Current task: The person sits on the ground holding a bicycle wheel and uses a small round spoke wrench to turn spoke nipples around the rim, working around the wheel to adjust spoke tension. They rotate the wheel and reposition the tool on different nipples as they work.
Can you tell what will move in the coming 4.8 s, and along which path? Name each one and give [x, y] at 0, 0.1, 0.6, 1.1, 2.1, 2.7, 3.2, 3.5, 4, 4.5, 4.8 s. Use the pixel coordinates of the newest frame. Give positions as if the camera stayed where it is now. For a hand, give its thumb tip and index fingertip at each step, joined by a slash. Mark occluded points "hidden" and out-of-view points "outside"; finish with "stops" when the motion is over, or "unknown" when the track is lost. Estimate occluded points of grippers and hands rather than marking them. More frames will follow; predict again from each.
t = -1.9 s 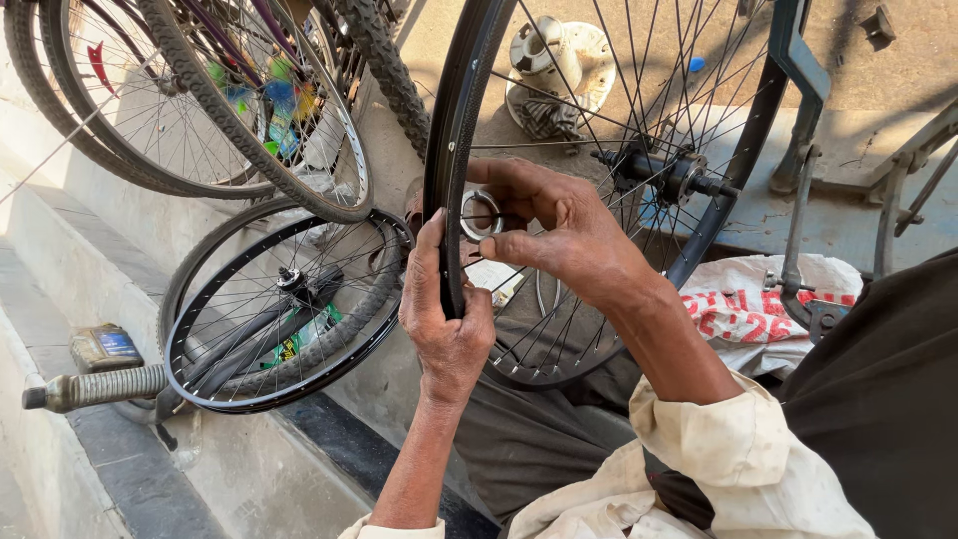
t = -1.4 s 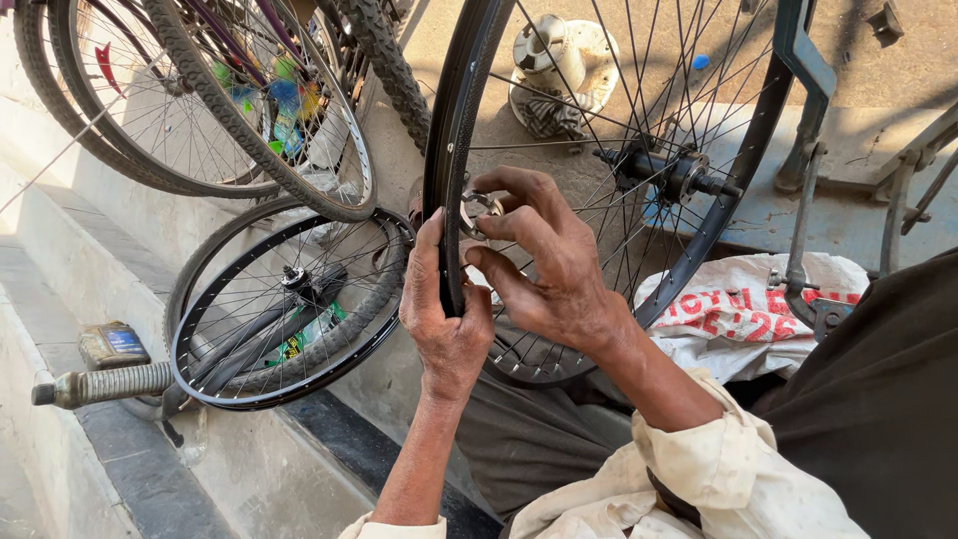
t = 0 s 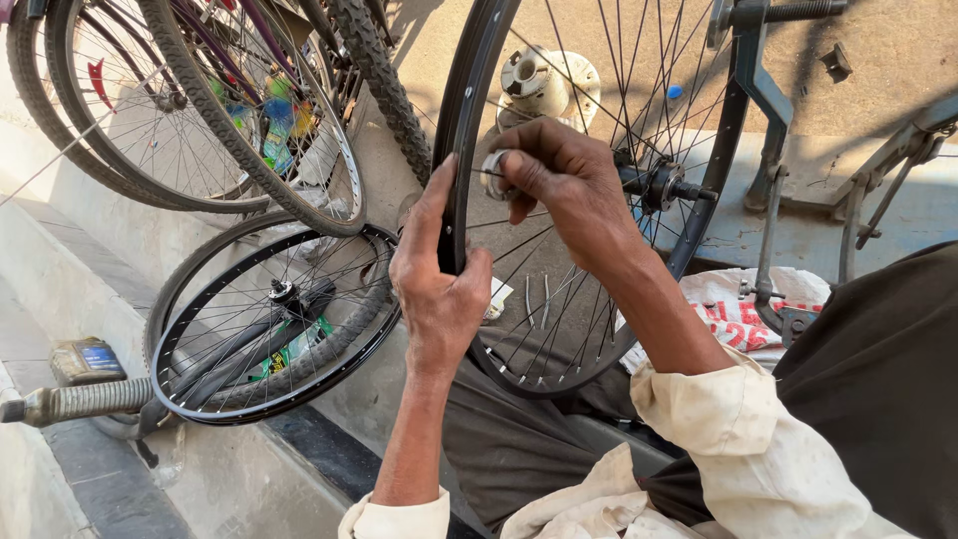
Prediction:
round metal spoke wrench: [498, 174] [508, 151] [493, 197] [457, 205] stops
left hand: [472, 252]/[443, 166] [474, 244]/[431, 157] [451, 259]/[414, 193] [451, 263]/[418, 201] [447, 269]/[413, 205] [451, 269]/[414, 205] [450, 267]/[417, 203] [452, 272]/[416, 208] [453, 277]/[415, 215] [458, 269]/[416, 209] [458, 270]/[419, 206]
right hand: [504, 161]/[495, 154] [521, 142]/[512, 135] [498, 225]/[512, 203] [465, 217]/[463, 199] [473, 218]/[459, 201] [466, 229]/[464, 213] [466, 230]/[468, 213] [451, 238]/[452, 201] [444, 251]/[441, 195] [462, 230]/[448, 196] [464, 226]/[450, 201]

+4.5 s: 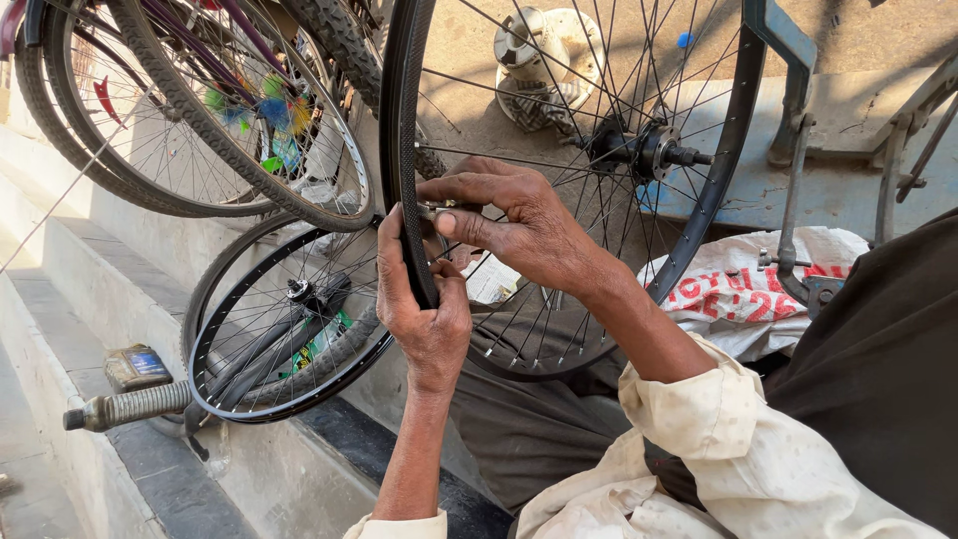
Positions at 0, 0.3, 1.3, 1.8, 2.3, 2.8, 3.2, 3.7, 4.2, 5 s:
black spoked bicycle wheel: [609, 147] [610, 145] [610, 147] [608, 146] [610, 152] [609, 154] [608, 156] [608, 160] [604, 162] [586, 158]
round metal spoke wrench: [430, 213] [430, 206] [440, 208] [436, 209] [437, 228] [432, 232] [433, 240] [433, 245] [432, 251] [434, 254]
left hand: [447, 264]/[394, 208] [446, 265]/[395, 205] [445, 272]/[398, 209] [441, 278]/[393, 214] [448, 285]/[399, 231] [442, 292]/[391, 239] [444, 302]/[394, 247] [444, 301]/[392, 255] [436, 318]/[381, 273] [455, 328]/[389, 290]
right hand: [438, 228]/[424, 191] [440, 223]/[426, 196] [432, 232]/[418, 175] [431, 246]/[427, 201] [434, 257]/[416, 192] [434, 261]/[430, 207] [443, 271]/[413, 201] [429, 286]/[414, 208] [431, 277]/[425, 224] [448, 256]/[430, 232]

